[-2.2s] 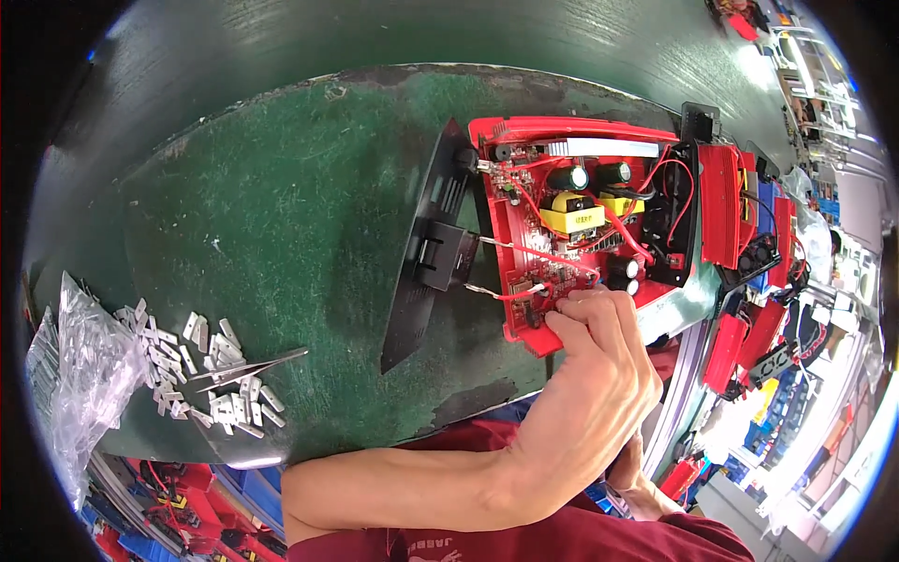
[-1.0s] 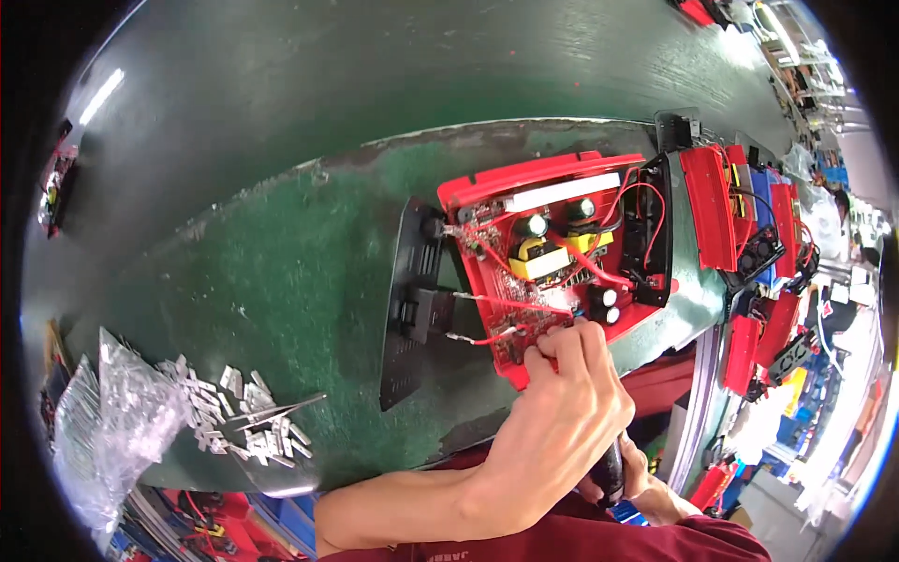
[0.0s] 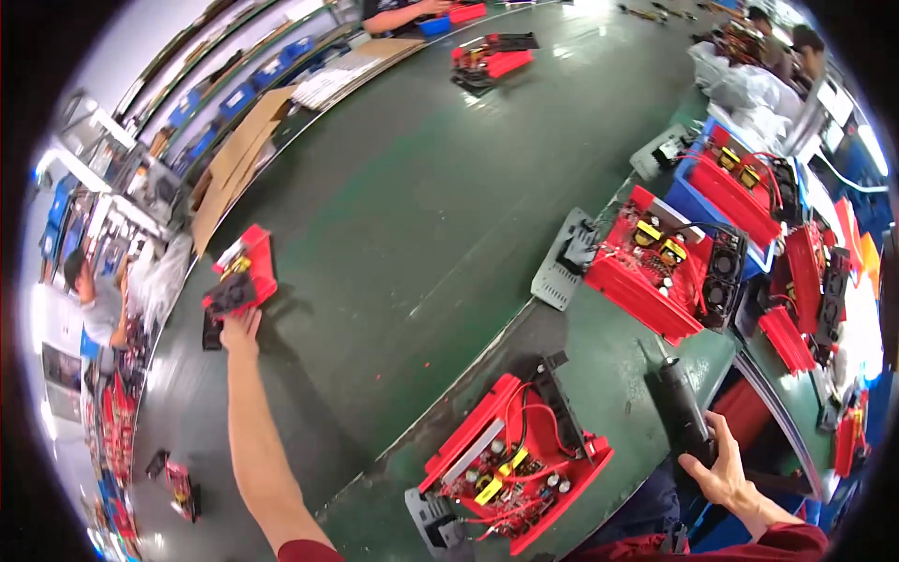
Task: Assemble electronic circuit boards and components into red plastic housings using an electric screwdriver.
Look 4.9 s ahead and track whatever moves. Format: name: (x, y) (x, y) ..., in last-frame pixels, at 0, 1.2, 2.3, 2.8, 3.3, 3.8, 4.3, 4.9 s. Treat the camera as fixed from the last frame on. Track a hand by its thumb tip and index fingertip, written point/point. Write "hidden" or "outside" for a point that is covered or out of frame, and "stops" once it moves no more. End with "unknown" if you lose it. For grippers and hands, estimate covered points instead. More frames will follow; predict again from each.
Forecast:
red inverter housing with circuit board: (243, 274) outside outside outside outside outside hidden hidden
black electric screwdriver: (684, 407) (655, 343) (647, 328) (642, 358) (631, 374) (678, 390) (620, 536) (578, 557)
right hand: (683, 458)/(700, 416) (664, 369)/(659, 327) (648, 351)/(640, 309) (636, 384)/(629, 341) (643, 398)/(642, 357) (688, 427)/(701, 391) outside/(633, 542) outside/(598, 552)

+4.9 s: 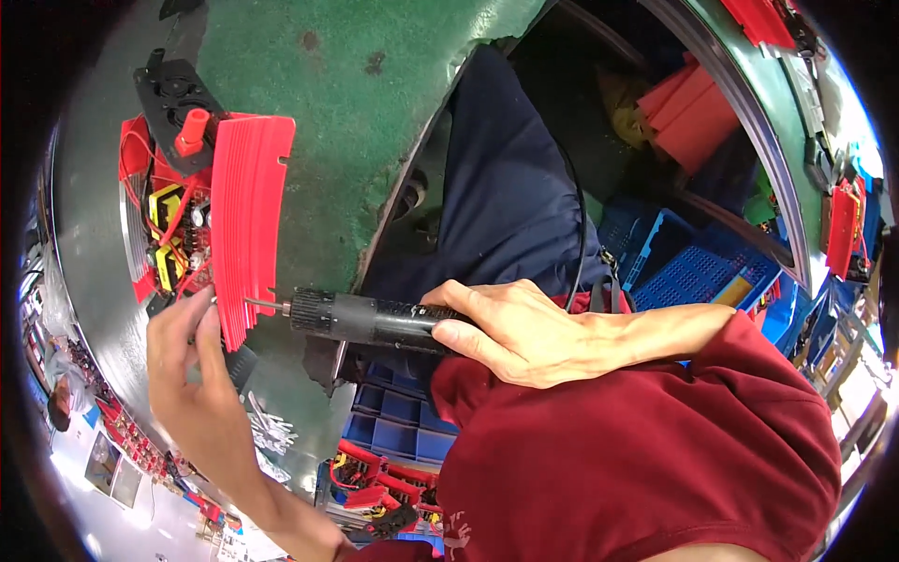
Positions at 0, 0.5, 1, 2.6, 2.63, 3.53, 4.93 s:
red inverter housing with circuit board: (211, 222) (210, 226) (212, 227) (194, 222) (193, 221) (170, 223) (170, 223)
black electric screwdriver: (377, 322) (369, 325) (373, 328) (401, 331) (399, 331) (335, 11) outside
left hand: (198, 317)/(194, 292) (203, 313)/(200, 292) (207, 313)/(203, 297) (251, 324)/(232, 298) (254, 320)/(233, 297) (68, 183)/(64, 185) outside
right hand: (437, 334)/(430, 308) (431, 329)/(426, 322) (435, 325)/(427, 326) (451, 296)/(447, 355) (451, 298)/(454, 357) (425, 82)/(398, 4) (410, 21)/(387, 17)

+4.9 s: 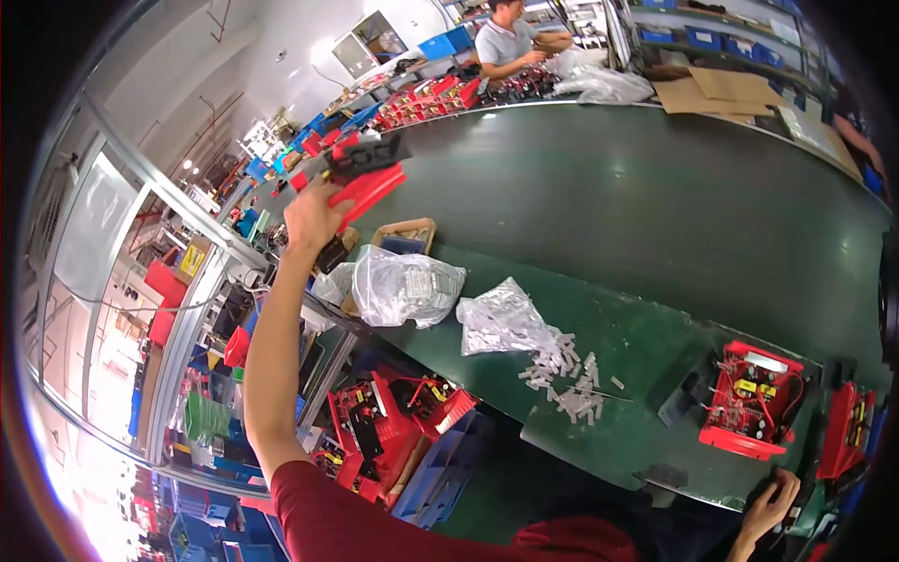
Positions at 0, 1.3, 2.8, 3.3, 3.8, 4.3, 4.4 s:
red inverter housing with circuit board: (751, 399) (752, 414) (719, 391) stops
red inverter housing with circuit board: (354, 180) (450, 262) (450, 262) hidden hidden hidden hidden
metal tweezers: (604, 395) (604, 395) (605, 399) (636, 402) (671, 406) (696, 434) (697, 434)
left hand: (351, 207)/(339, 193) (691, 340)/(693, 305) (584, 404)/(588, 391) (554, 371)/(544, 362) (674, 409)/(678, 398) (701, 436)/(698, 423) (702, 437)/(699, 424)
right hand: (775, 486)/(778, 476) (777, 423)/(779, 409) (643, 432)/(644, 410) (586, 389)/(598, 367) (720, 466)/(725, 454) stops

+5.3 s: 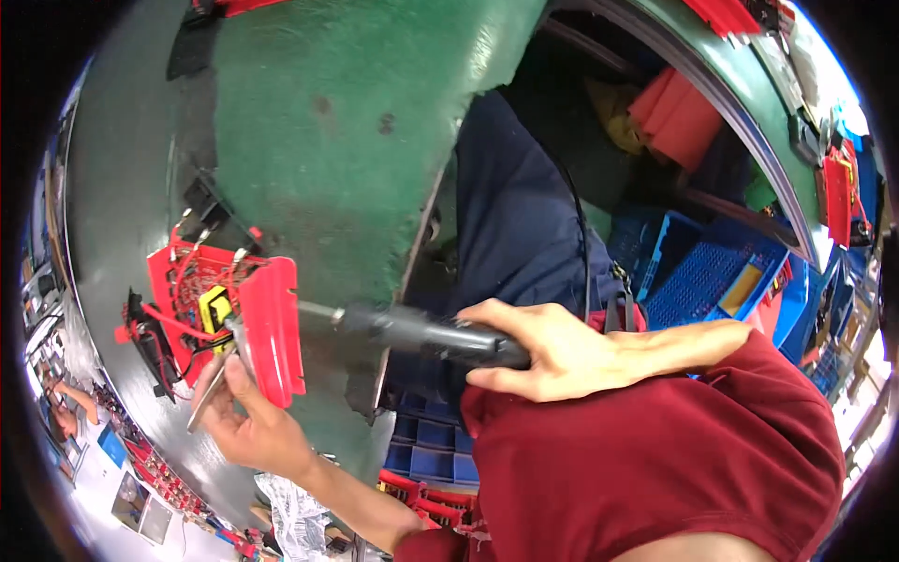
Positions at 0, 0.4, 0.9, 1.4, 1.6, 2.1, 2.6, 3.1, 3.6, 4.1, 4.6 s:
red inverter housing with circuit board: (228, 316) (228, 321) (256, 322) (256, 319) (255, 320) (260, 317) (257, 328) (243, 333) (243, 333) (243, 333) (236, 338)
black electric screwdriver: (428, 334) (402, 349) (461, 352) (520, 353) (518, 351) (509, 349) (508, 348) (510, 274) (430, 355) (412, 376) (410, 373)
metal tweezers: (208, 392) (212, 395) (269, 413) (321, 422) (322, 420) (352, 388) (365, 384) (342, 462) hidden hidden hidden
left hand: (220, 363)/(211, 363) (221, 365)/(212, 364) (286, 375)/(267, 382) (315, 385)/(288, 392) (317, 386)/(289, 392) (341, 381)/(298, 360) (328, 378)/(309, 359) (298, 430)/(272, 425) (278, 455)/(277, 457) (280, 464)/(277, 467) (259, 392)/(258, 379)
right hand: (477, 378)/(459, 320) (453, 389)/(430, 329) (497, 346)/(476, 348) (544, 319)/(532, 374) (541, 370)/(531, 369) (541, 329)/(523, 366) (520, 329)/(520, 360) (527, 281)/(529, 294) (481, 362)/(457, 337) (460, 378)/(443, 357) (447, 361)/(449, 367)

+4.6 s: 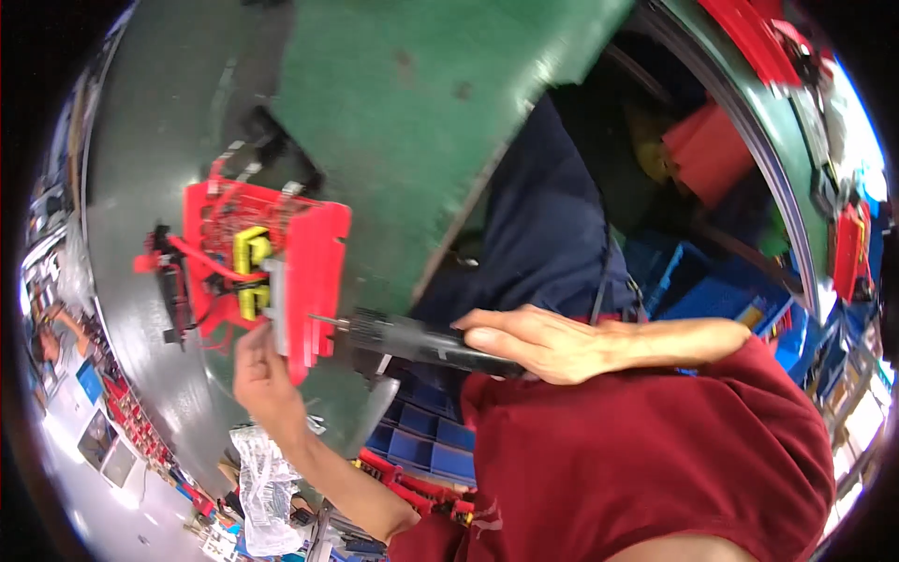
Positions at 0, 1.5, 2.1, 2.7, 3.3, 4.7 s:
red inverter housing with circuit board: (261, 274) (275, 260) (153, 262) (137, 369) stops
red inverter housing with circuit board: outside outside outside outside (266, 269) (286, 211)
black electric screwdriver: (428, 344) (507, 353) (360, 160) outside stops
left hand: (266, 338)/(267, 325) (324, 364)/(311, 326) (176, 302)/(160, 307) (237, 254)/(214, 229) (204, 331)/(162, 337) (328, 325)/(315, 319)
right hand: (473, 335)/(468, 345) (517, 335)/(508, 369) (421, 191)/(411, 126) outside (341, 266)/(315, 273) (378, 189)/(341, 191)

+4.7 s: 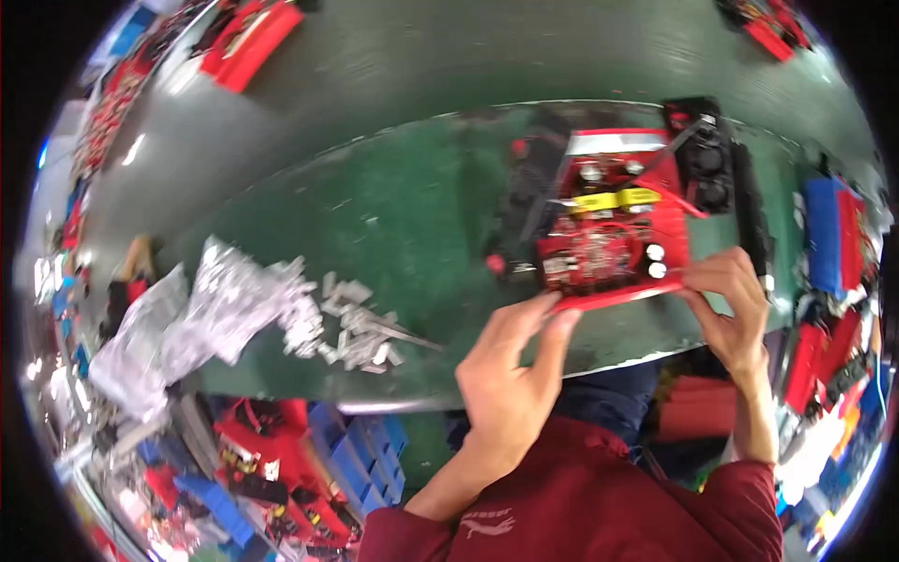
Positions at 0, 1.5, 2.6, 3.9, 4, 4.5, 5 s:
red inverter housing with circuit board: (615, 218) (596, 225) (627, 210) (624, 231) (624, 231) (622, 217) (618, 215)
black electric screwdriver: (751, 211) (584, 391) (634, 399) hidden hidden (641, 440) (746, 274)
left hand: (562, 316)/(547, 297) (571, 244)/(573, 229) (619, 312)/(631, 273) (623, 327)/(608, 306) (622, 327)/(608, 307) (611, 328)/(617, 297) (540, 287)/(497, 217)
right hand: (679, 293)/(690, 282) (571, 441)/(589, 399) (659, 408)/(596, 412) (665, 437)/(628, 427) (666, 436)/(629, 429) (653, 415)/(599, 444) (745, 307)/(746, 295)

